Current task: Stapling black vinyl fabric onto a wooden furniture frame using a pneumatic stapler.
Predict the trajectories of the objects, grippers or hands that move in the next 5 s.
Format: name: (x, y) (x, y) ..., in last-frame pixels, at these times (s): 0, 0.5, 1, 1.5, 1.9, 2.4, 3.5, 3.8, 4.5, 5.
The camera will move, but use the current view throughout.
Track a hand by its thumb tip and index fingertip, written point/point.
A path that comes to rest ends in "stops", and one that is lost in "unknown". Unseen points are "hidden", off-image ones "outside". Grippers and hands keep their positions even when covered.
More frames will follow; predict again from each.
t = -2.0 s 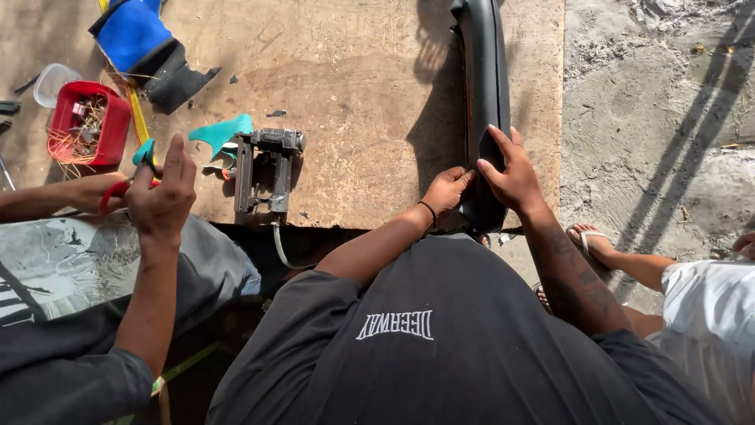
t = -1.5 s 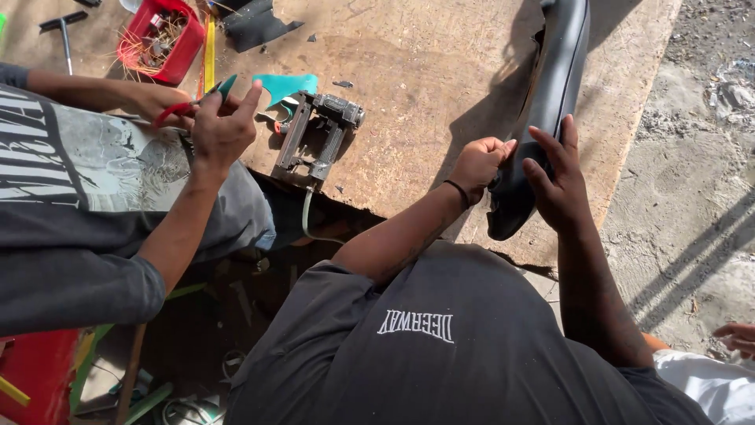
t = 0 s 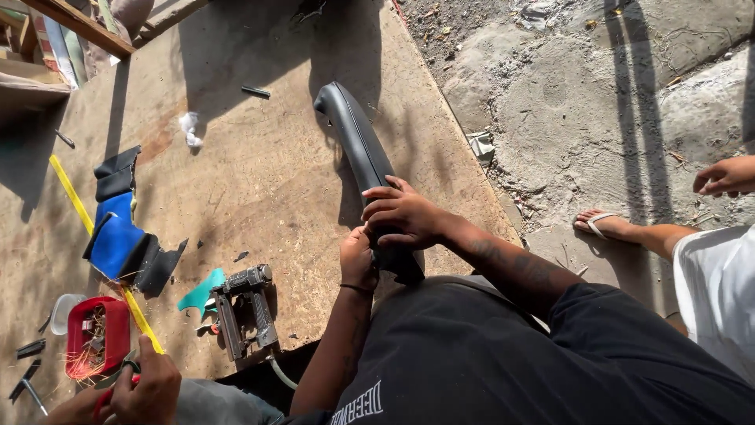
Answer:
black vinyl-covered wooden frame: (369, 171) (376, 185) (382, 185) (383, 185) (381, 186) (383, 187) (372, 187) stops
left hand: (369, 221)/(376, 232) (378, 235)/(382, 246) (380, 235)/(388, 244) (380, 238)/(390, 245) (381, 240)/(389, 248) (382, 240)/(391, 246) (366, 243)/(384, 253) (370, 240)/(389, 248) (375, 241)/(389, 255) (372, 242)/(387, 256)
right hand: (377, 244)/(371, 230) (390, 266)/(386, 248) (396, 265)/(388, 247) (389, 255)/(384, 239) (387, 260)/(384, 243) (389, 260)/(386, 241) (377, 265)/(375, 251) (380, 264)/(374, 247) (372, 235)/(366, 198) (370, 243)/(361, 213)

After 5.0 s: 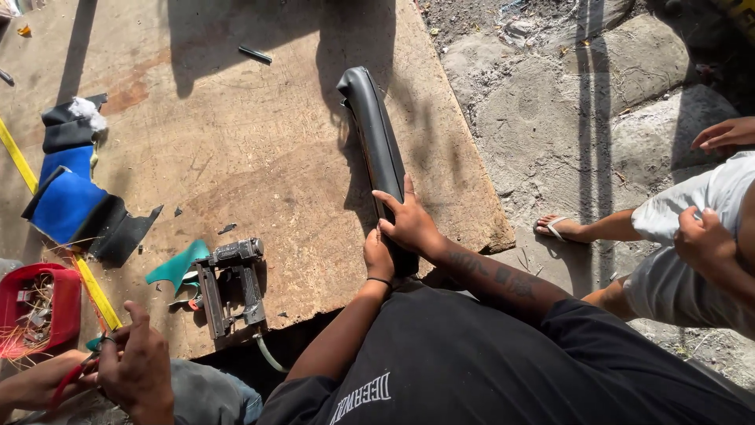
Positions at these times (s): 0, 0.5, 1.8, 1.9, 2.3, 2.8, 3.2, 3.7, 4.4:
black vinyl-covered wooden frame: (380, 165) (391, 162) (373, 163) (375, 164) (370, 154) (366, 152) (368, 144) (375, 139) (386, 142)
left hand: (377, 223)/(389, 238) (392, 221)/(397, 238) (371, 221)/(381, 239) (371, 223)/(380, 241) (359, 184)/(371, 208) (360, 173)/(375, 197) (362, 174)/(377, 190) (367, 175)/(382, 194) (392, 195)/(399, 214)
right hand: (381, 222)/(375, 192) (398, 215)/(389, 185) (383, 213)/(380, 175) (393, 199)/(401, 168) (401, 191)/(395, 153) (386, 203)/(370, 183) (384, 223)/(365, 203) (382, 219)/(372, 205) (402, 226)/(398, 216)

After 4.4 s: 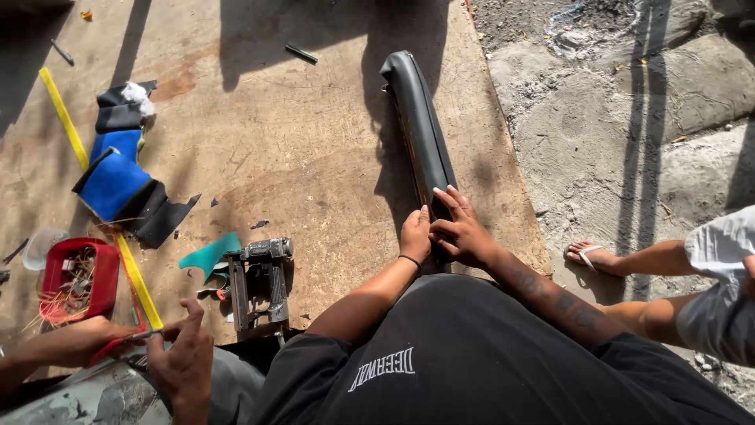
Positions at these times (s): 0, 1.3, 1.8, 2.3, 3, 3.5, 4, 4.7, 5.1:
black vinyl-covered wooden frame: (426, 151) (432, 134) (431, 142) (423, 146) (424, 144) (438, 128) (442, 126) (438, 123) (425, 135)
left hand: (425, 205)/(429, 225) (439, 205)/(441, 209) (429, 198)/(433, 216) (421, 201)/(423, 218) (418, 202)/(422, 220) (610, 150)/(588, 174) (535, 199)/(515, 218) (476, 243)/(464, 257) (453, 184)/(454, 203)
right hand: (432, 239)/(430, 228) (453, 215)/(432, 191) (437, 210)/(453, 168) (463, 191)/(468, 172) (423, 203)/(458, 158) (431, 177)/(435, 143) (436, 181)/(437, 148) (430, 193)/(425, 172) (422, 187)/(425, 147)

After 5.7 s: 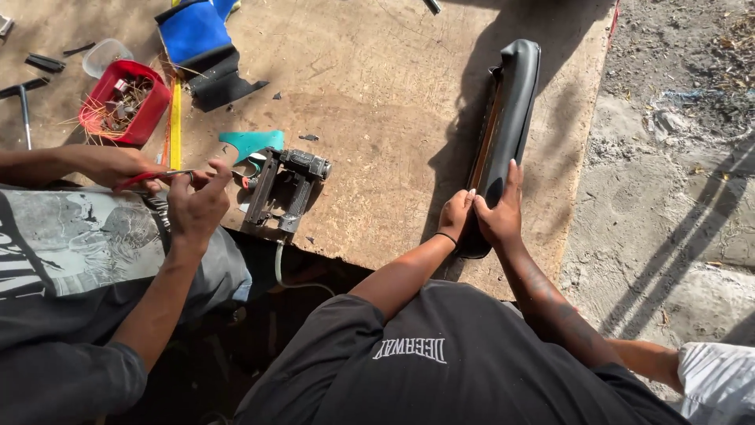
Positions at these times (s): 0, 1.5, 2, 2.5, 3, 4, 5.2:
black vinyl-covered wooden frame: (503, 144) (503, 145) (523, 158) (532, 162) (541, 162) (550, 171) (533, 153)
pneumatic stapler: (284, 189) (284, 189) (289, 190) (318, 162) (561, 177) (530, 202) (360, 174)
left hand: (474, 190)/(470, 204) (466, 192)/(463, 196) (336, 197)/(314, 180) (286, 193)/(298, 198) (502, 185)/(496, 179) (488, 207)/(484, 197) (368, 189)/(358, 182)
right hand: (475, 198)/(514, 158) (478, 208)/(521, 178) (518, 222)/(567, 202) (518, 229)/(574, 213) (514, 228)/(568, 210) (510, 230)/(570, 229) (472, 246)/(484, 214)

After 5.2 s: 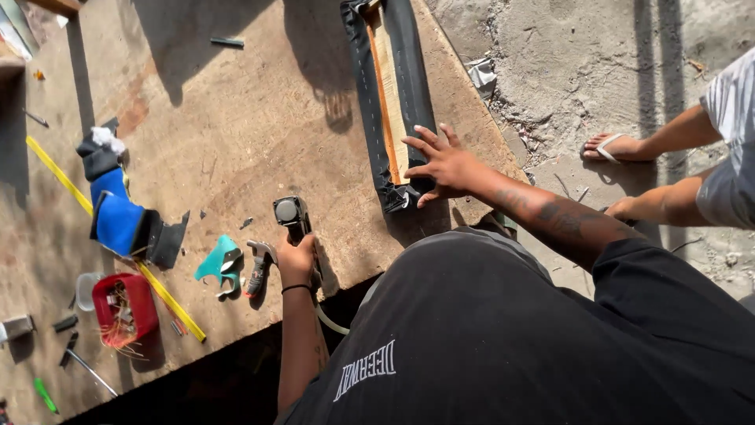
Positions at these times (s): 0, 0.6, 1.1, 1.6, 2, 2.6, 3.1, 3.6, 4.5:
black vinyl-covered wooden frame: (394, 97) (373, 109) (458, 209) (452, 227) (452, 230) (450, 223) (445, 228) (452, 236) (482, 252)
pneumatic stapler: (296, 230) (284, 270) (288, 272) (288, 272) (288, 272) (288, 272) (288, 272) (287, 271) (315, 247)
left hand: (311, 235)/(303, 235) (316, 240)/(293, 236) (346, 173)/(355, 165) (375, 177)/(377, 177) (383, 178)/(383, 178) (365, 181)/(363, 176) (376, 186)/(372, 175) (327, 258)/(298, 253) (309, 266)/(303, 257)
right hand: (419, 209)/(406, 175) (389, 180)/(359, 167) (379, 166)/(395, 178) (374, 192)/(383, 184) (371, 191)/(383, 190) (382, 181)/(389, 188) (374, 188)/(392, 199) (381, 201)/(396, 212) (377, 226)/(387, 238)

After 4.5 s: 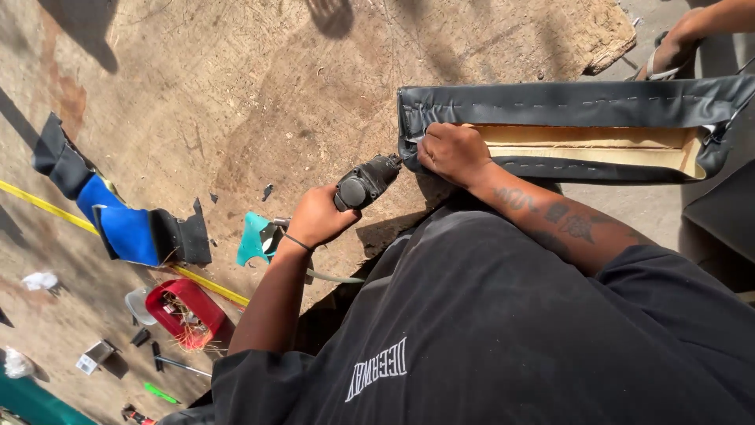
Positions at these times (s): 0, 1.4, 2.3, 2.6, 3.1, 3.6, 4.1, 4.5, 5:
black vinyl-covered wooden frame: (572, 132) (571, 138) (584, 128) (590, 121) (567, 117) (550, 119) (526, 109) (364, 78) (358, 69)
pneumatic stapler: (360, 191) (384, 189) (408, 196) (424, 199) (339, 213) (333, 224) stops
left hand: (359, 214)/(346, 204) (383, 215)/(379, 223) (417, 224)/(413, 232) (429, 227)/(428, 233) (358, 224)/(331, 218) (417, 169)/(377, 155) (377, 97)/(359, 88) (290, 28)/(233, 32) (422, 89)/(404, 60)
right hand: (422, 140)/(438, 151) (408, 139)/(426, 142) (446, 100)/(446, 121) (450, 96)/(451, 118) (433, 83)/(436, 93) (499, 52)/(495, 51) (692, 61)/(640, 92) (481, 121)/(489, 129) (447, 68)/(464, 76)

